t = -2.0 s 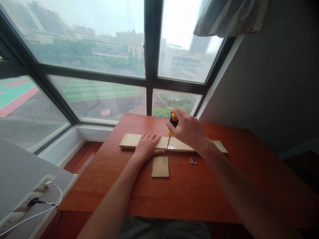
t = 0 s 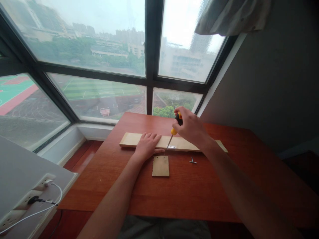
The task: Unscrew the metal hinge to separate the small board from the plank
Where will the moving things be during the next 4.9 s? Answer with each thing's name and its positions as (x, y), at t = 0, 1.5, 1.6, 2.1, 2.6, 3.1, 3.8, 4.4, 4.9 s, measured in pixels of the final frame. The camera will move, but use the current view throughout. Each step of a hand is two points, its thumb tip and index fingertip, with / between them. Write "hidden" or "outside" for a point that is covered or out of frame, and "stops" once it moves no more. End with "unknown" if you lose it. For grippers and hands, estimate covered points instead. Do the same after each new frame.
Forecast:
yellow and black screwdriver: (174, 130) (174, 132) (174, 132) (176, 131) (184, 130) (183, 131) (181, 132) stops
right hand: (176, 121)/(174, 114) (173, 124)/(174, 119) (175, 123)/(174, 117) (176, 122)/(175, 115) (187, 121)/(183, 113) (186, 122)/(181, 114) (180, 123)/(178, 117) (177, 122)/(182, 119) (176, 121)/(184, 120)

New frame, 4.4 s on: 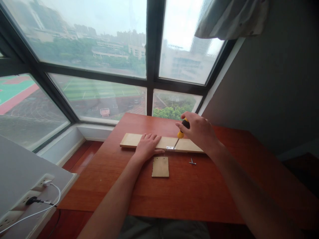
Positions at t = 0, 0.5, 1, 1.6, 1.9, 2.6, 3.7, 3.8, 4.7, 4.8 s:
right hand: (178, 123)/(182, 120) (176, 122)/(184, 121) (182, 120)/(184, 119) (182, 120)/(183, 119) (182, 126)/(177, 116) (183, 122)/(179, 113) (182, 118)/(180, 112) (183, 120)/(179, 111) (183, 121)/(181, 115) (183, 122)/(181, 117)

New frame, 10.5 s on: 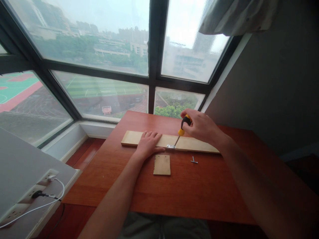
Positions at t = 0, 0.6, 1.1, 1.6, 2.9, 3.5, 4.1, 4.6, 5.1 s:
yellow and black screwdriver: (181, 131) (183, 131) (179, 130) (179, 129) (180, 129) (180, 131) (178, 132) (175, 132) (176, 131)
right hand: (184, 123)/(182, 118) (183, 121)/(183, 118) (185, 121)/(181, 117) (184, 121)/(180, 116) (186, 120)/(185, 117) (185, 122)/(184, 120) (181, 124)/(183, 121) (179, 126)/(175, 120) (176, 123)/(176, 120)

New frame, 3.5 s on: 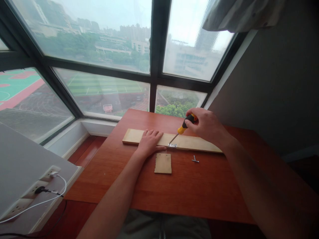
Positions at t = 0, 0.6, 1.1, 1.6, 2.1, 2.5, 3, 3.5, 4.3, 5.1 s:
right hand: (187, 121)/(186, 118) (183, 123)/(185, 120) (181, 125)/(177, 118) (178, 122)/(178, 118) (177, 116)/(177, 115) (180, 118)/(179, 115) (179, 118)/(179, 110) (179, 120)/(178, 109) (178, 120)/(177, 110) (177, 121)/(177, 112)

